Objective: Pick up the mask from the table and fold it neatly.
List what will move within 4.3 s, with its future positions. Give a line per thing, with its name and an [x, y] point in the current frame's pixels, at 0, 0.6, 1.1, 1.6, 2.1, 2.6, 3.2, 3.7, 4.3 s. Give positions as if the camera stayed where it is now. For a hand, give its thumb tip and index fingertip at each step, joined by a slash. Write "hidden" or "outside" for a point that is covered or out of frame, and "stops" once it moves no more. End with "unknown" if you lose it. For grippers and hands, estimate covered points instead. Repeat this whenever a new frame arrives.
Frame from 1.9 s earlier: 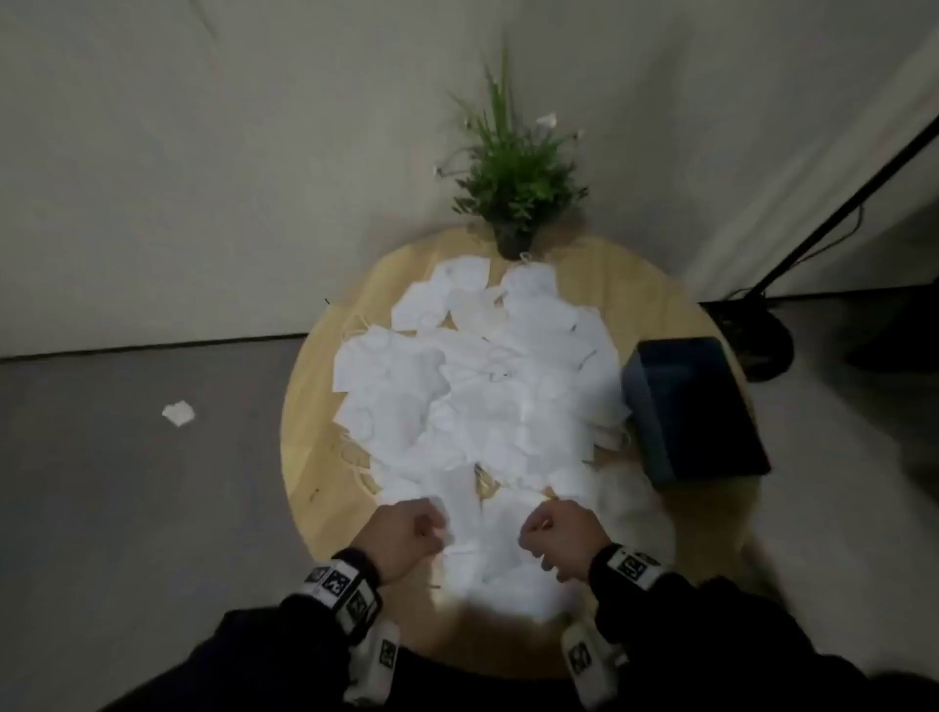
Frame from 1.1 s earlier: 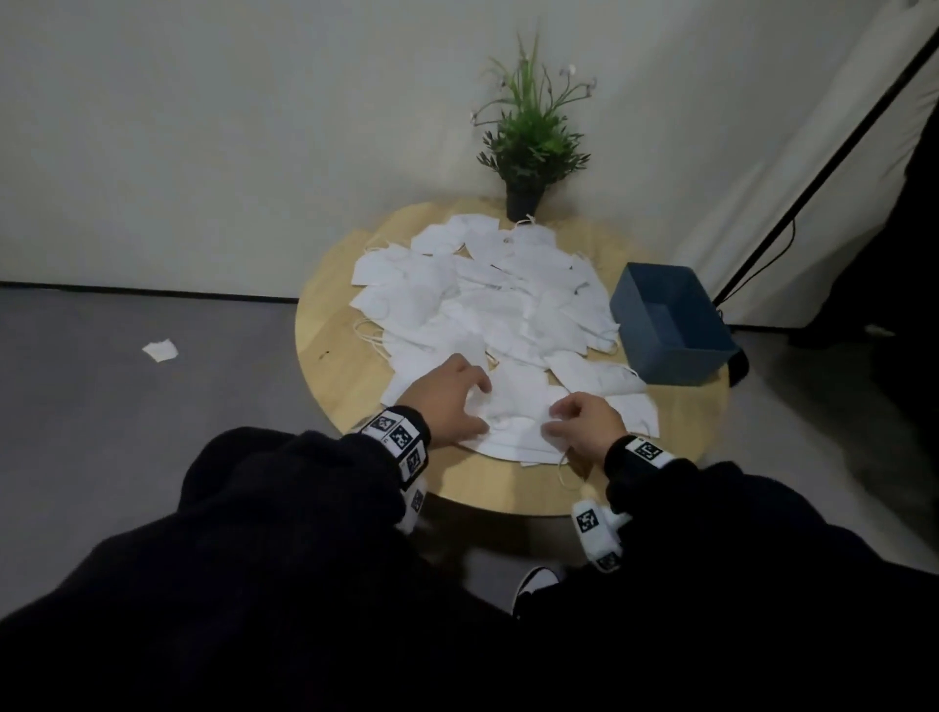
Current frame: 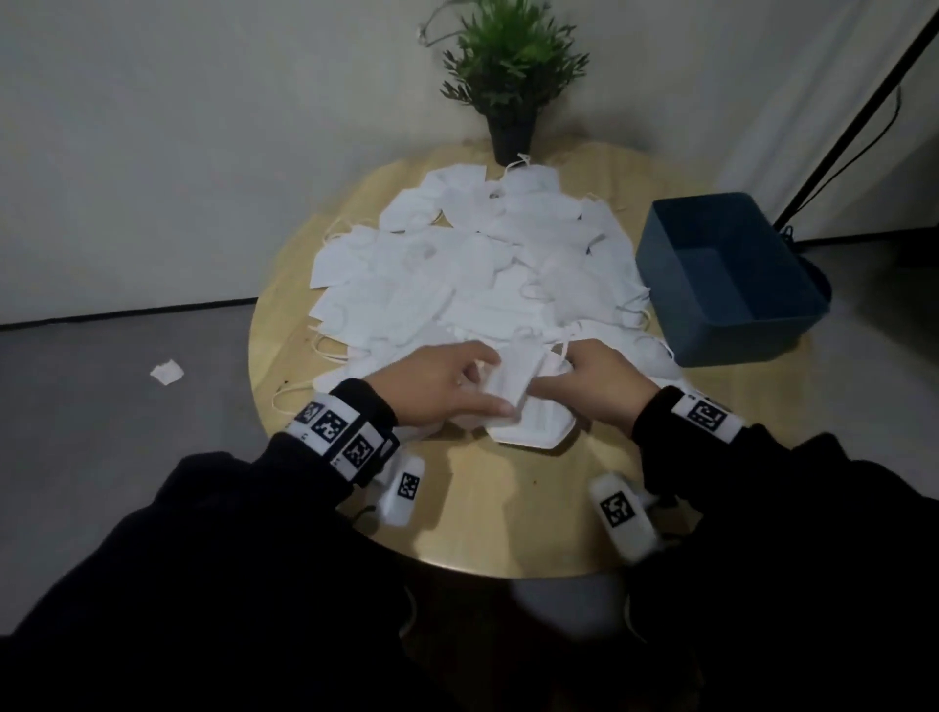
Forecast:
stack of white folded masks: [525, 401] [508, 363] [495, 350] [497, 384] [496, 431] [520, 485] stops
white folded mask: hidden hidden hidden hidden hidden [364, 393] [426, 394] [427, 333] [471, 325]
white folded mask: hidden hidden hidden hidden hidden [622, 382] [578, 378] [562, 354] [542, 313]
left hand: [510, 413]/[501, 364] [448, 292]/[469, 273] [460, 338]/[465, 285] [469, 342]/[482, 320] [463, 385]/[459, 389] [514, 429]/[516, 399] [407, 458]/[417, 393] [403, 334]/[398, 354] [476, 291]/[474, 308]
right hand: [526, 385]/[536, 384] [523, 347]/[512, 345] [525, 356]/[495, 321] [532, 329]/[511, 338] [573, 374]/[581, 370] [641, 395]/[629, 375] [585, 432]/[581, 371] [590, 345]/[613, 307] [558, 324]/[559, 269]

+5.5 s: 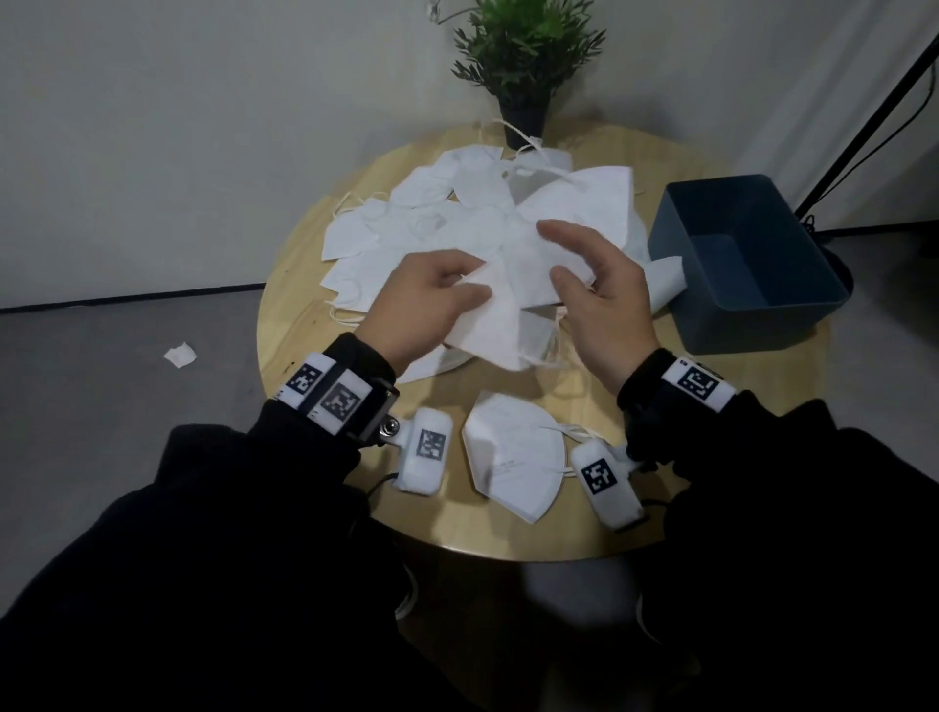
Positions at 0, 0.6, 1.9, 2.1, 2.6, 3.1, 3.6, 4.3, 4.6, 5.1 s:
stack of white folded masks: [515, 455] [515, 455] [515, 455] [515, 455] [524, 463] [531, 468] [532, 455] [522, 368] [533, 356] [537, 370]
white folded mask: [499, 308] [515, 270] [481, 361] [483, 383] [504, 453] [526, 457] hidden hidden hidden hidden
white folded mask: [580, 220] [541, 270] [485, 361] [487, 383] [507, 454] hidden hidden hidden hidden hidden
left hand: [481, 289]/[493, 283] [517, 307]/[503, 303] [441, 331]/[484, 310] [442, 350]/[477, 340] [479, 421]/[499, 421] [507, 447]/[531, 386] [505, 445]/[507, 416] [505, 380]/[507, 350] [514, 368]/[492, 351] [533, 402]/[516, 366]
right hand: [563, 272]/[546, 230] [534, 299]/[510, 281] [502, 341]/[520, 338] [531, 338]/[541, 352] [596, 434]/[590, 430] [583, 448]/[596, 415] [559, 402]/[564, 415] [555, 319]/[545, 328] [549, 371]/[570, 327] [529, 408]/[537, 375]

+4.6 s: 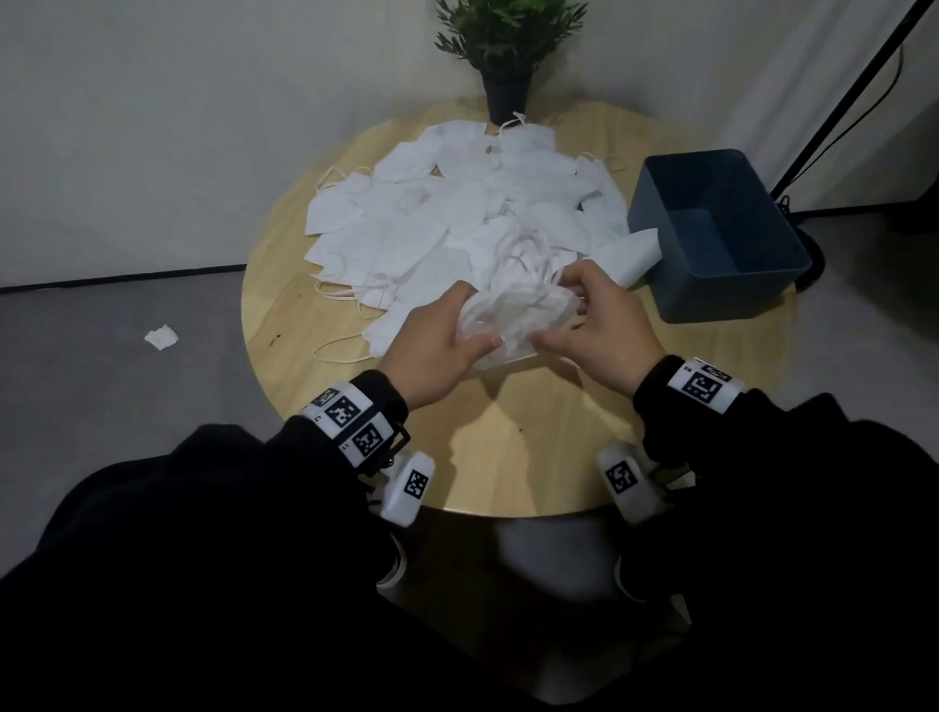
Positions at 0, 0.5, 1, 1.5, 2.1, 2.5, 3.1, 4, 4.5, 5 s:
stack of white folded masks: [514, 316] [518, 333] [518, 331] [514, 380] [511, 415] [508, 410] stops
pile of white masks: [464, 220] [464, 220] [464, 220] [464, 220] [464, 220] [464, 220] [464, 220] [473, 216] [483, 222] [488, 214]
left hand: [497, 334]/[475, 317] [516, 367]/[499, 333] [510, 348]/[495, 326] [491, 375]/[493, 363] [486, 409]/[483, 388] [482, 401]/[479, 358] [459, 397]/[479, 359] [354, 201]/[311, 190] [378, 231]/[335, 215] [467, 214]/[445, 241]
right hand: [530, 336]/[550, 294] [511, 373]/[520, 343] [511, 348]/[513, 342] [516, 337]/[515, 341] [549, 354]/[557, 357] [551, 325]/[566, 321] [523, 410]/[505, 379] [559, 221]/[569, 205] [525, 256]/[545, 225] [518, 294]/[526, 238]

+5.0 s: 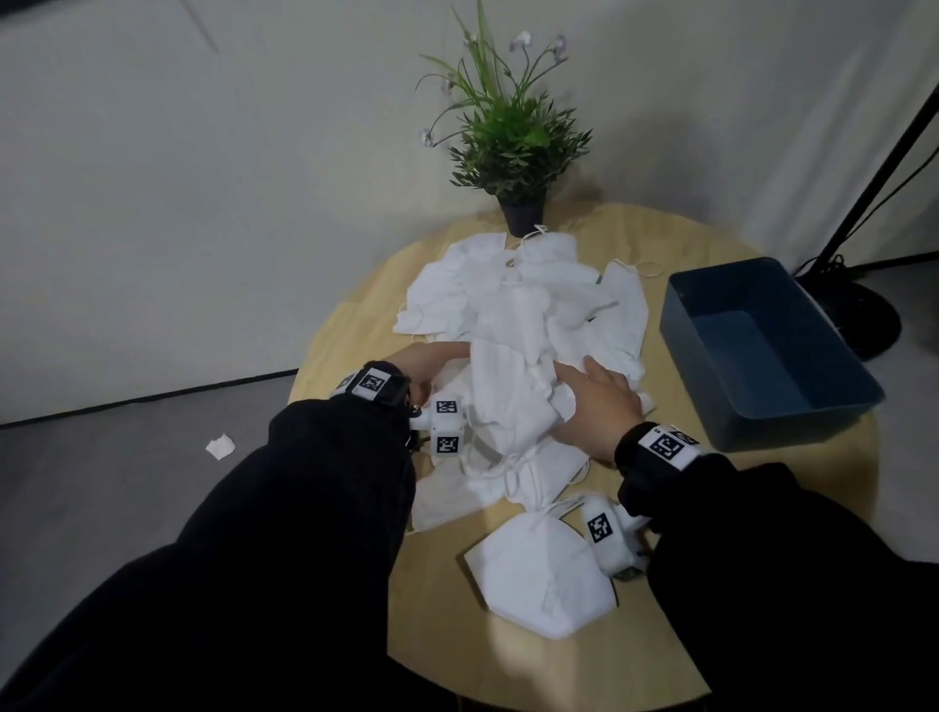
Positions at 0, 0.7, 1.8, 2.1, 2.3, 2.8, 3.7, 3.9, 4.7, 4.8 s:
white folded mask: hidden hidden hidden hidden [493, 337] [490, 342] [434, 351] [452, 340] [515, 478] [511, 470]
white folded mask: hidden hidden hidden hidden hidden [571, 334] [594, 381] [559, 398] [524, 476] [520, 467]
left hand: [489, 353]/[471, 372] [514, 387]/[513, 381] [516, 468]/[513, 389] [464, 470]/[472, 415] [418, 421]/[433, 385] [473, 349]/[445, 318] [407, 354]/[404, 338] [438, 351]/[432, 346] [498, 454]/[504, 430] [493, 448]/[486, 432]
right hand: [550, 428]/[554, 364] [555, 418]/[552, 362] [595, 331]/[595, 301] [558, 417]/[544, 366] [554, 413]/[566, 372] [596, 366]/[584, 342] [624, 404]/[618, 380] [586, 417]/[581, 393] [514, 454]/[515, 442] [518, 444]/[520, 431]

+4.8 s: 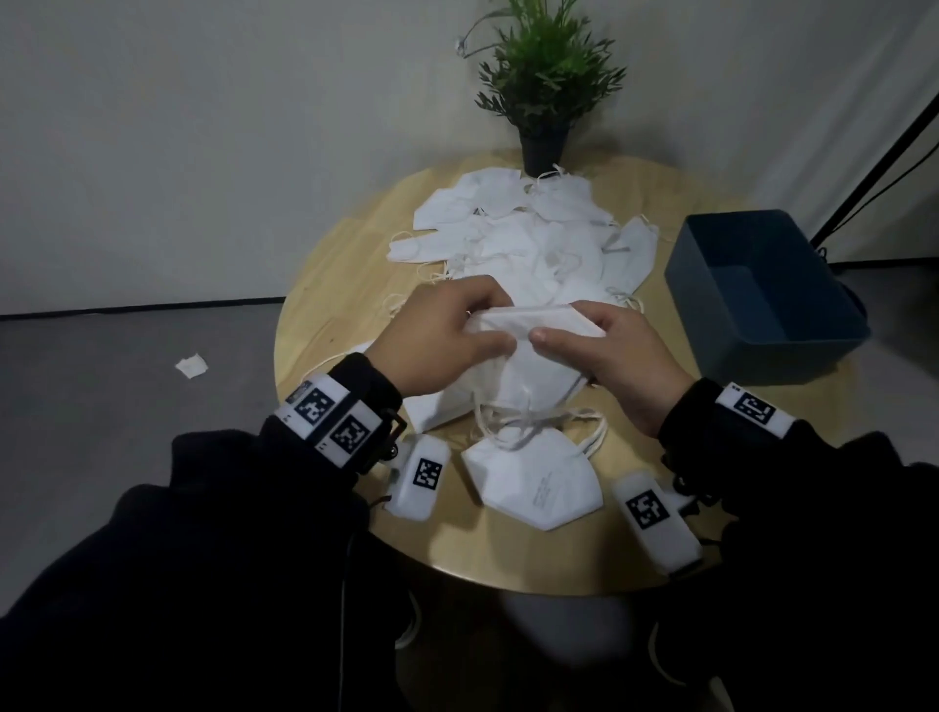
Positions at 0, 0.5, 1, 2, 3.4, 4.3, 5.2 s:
white folded mask: [528, 357] [517, 337] [510, 340] [526, 419] [547, 488] stops
white folded mask: [534, 360] [517, 339] [511, 341] [519, 413] [535, 473] hidden hidden
white folded mask: hidden hidden hidden [588, 319] [588, 319] [576, 337] [497, 321]
left hand: [510, 339]/[504, 323] [501, 326]/[494, 310] [466, 332]/[472, 332] [469, 355]/[486, 337] [469, 463]/[474, 446] [454, 394]/[433, 331] [473, 290]/[472, 296]
right hand: [537, 334]/[537, 327] [531, 369]/[519, 334] [558, 358]/[561, 349] [568, 390]/[565, 375] [582, 403]/[579, 388] [595, 351]/[626, 312] [571, 305]/[579, 283]

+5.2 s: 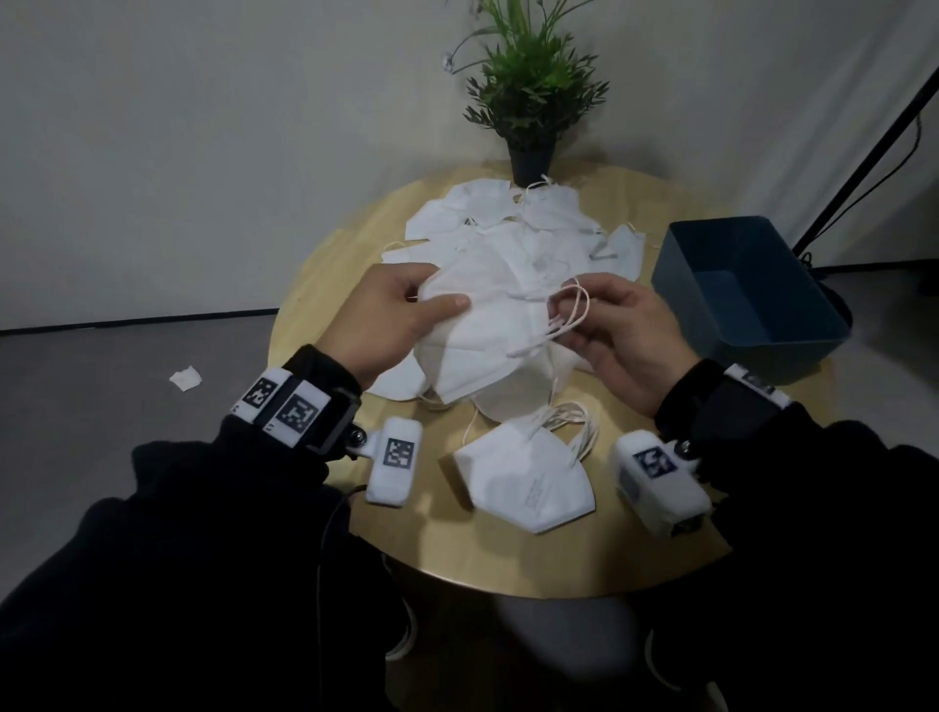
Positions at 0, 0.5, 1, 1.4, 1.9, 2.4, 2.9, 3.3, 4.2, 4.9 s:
white folded mask: [484, 326] [480, 342] [492, 346] [490, 327] [489, 392] [478, 426] [521, 472] stops
left hand: [462, 297]/[461, 303] [472, 319]/[465, 264] [479, 328]/[446, 343] [430, 263]/[474, 308] [457, 354]/[472, 346] [457, 378]/[467, 373] [481, 451]/[476, 446] [487, 462]/[482, 441] [476, 505]/[483, 441] [437, 493]/[466, 416]
right hand: [557, 310]/[564, 289] [544, 334]/[555, 350] [536, 348]/[565, 353] [544, 341]/[545, 324] [588, 358]/[556, 315] [533, 370]/[552, 390] [585, 406]/[579, 392] [579, 408]/[578, 397] [594, 506]/[596, 483] [602, 490]/[609, 475]

